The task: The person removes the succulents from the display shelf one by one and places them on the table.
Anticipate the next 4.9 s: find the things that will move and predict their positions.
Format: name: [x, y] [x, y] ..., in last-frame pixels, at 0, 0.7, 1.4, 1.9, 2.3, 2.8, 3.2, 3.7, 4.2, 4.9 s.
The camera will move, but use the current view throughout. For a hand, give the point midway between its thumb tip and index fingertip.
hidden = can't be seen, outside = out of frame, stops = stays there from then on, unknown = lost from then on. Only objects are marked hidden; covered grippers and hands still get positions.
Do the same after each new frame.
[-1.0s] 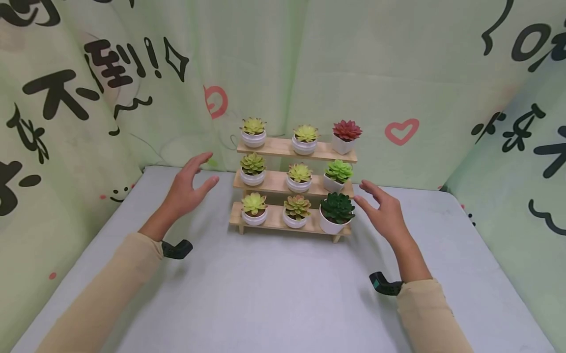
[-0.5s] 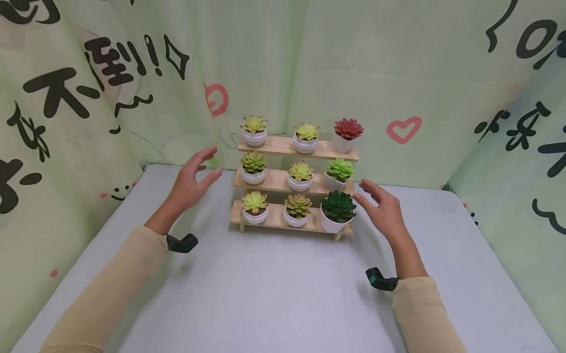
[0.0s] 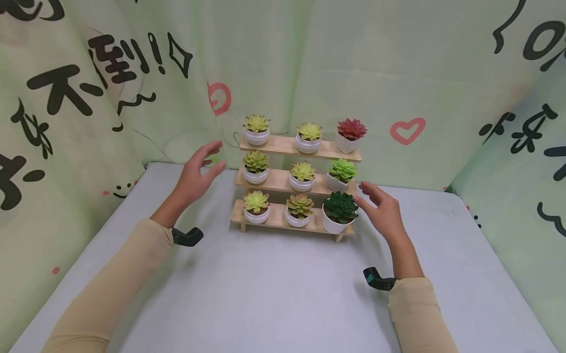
left hand: [233, 154] [237, 144] [243, 135] [249, 131] [254, 130] [258, 128] [262, 127] stops

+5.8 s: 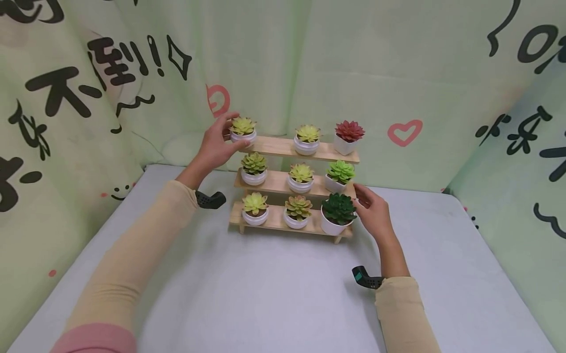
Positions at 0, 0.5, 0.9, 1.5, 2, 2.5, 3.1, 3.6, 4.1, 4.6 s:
yellow-green succulent in white pot: [243, 132] [237, 133] [230, 135] [224, 140] [224, 145] [223, 151] [222, 158] [223, 162] [223, 167] [222, 170]
left hand: [252, 129] [247, 131] [241, 132] [234, 138] [234, 142] [233, 148] [233, 155] unknown

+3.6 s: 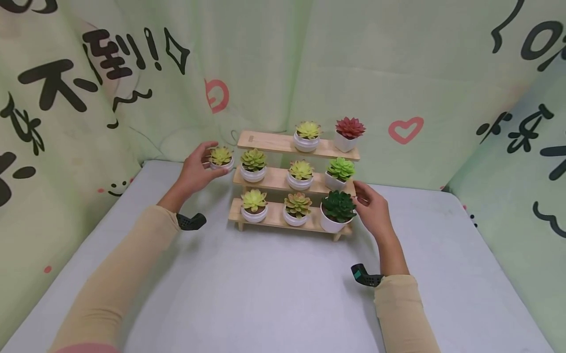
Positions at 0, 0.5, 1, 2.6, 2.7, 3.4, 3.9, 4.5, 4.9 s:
yellow-green succulent in white pot: [221, 159] [222, 163] [220, 166] [219, 178] stops

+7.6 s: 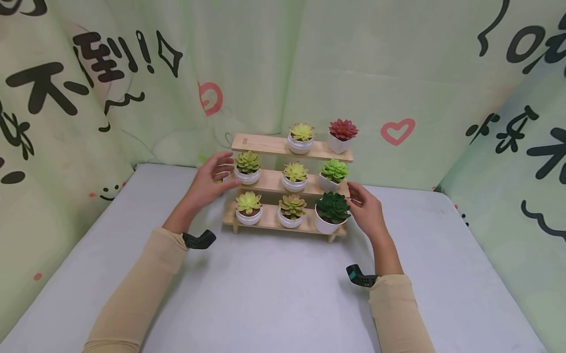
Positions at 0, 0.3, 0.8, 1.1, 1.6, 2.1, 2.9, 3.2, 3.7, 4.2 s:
olive-green succulent in white pot: [248, 168] [248, 168] [247, 168] [247, 168] [248, 168] [248, 167] [240, 169] [233, 170] [226, 173] [217, 176]
left hand: [246, 166] [248, 167] [252, 166] [254, 166] [257, 165] [258, 165] [251, 166] [244, 167] [236, 170] [228, 172]

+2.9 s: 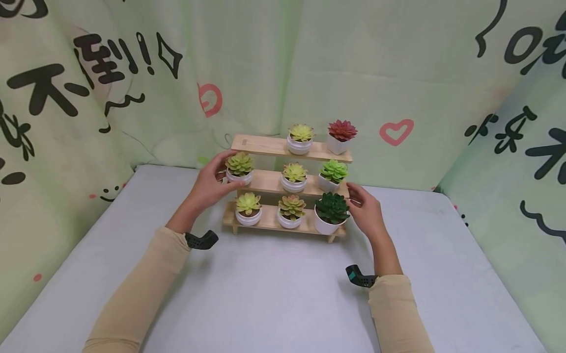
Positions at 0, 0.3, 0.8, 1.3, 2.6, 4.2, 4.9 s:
olive-green succulent in white pot: [240, 170] [233, 171] [226, 174] [217, 177] [205, 189] [206, 206] [207, 207]
left hand: [250, 167] [244, 168] [236, 171] [227, 173] [215, 186] [218, 202] [219, 204]

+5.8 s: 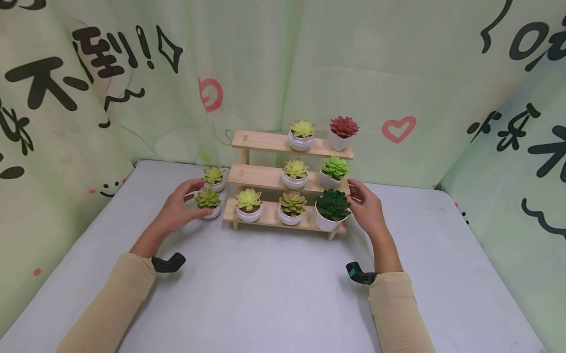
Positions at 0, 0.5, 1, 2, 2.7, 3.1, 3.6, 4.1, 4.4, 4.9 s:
yellow-green succulent in white pot: [249, 206] [249, 206] [249, 206] [249, 206] [249, 205] [249, 205] [249, 205] [244, 207] [239, 207] [231, 208]
left hand: [218, 195] [220, 193] [229, 194] [250, 202] [258, 202] [260, 202] [261, 202] [257, 203] [253, 203] [245, 203]

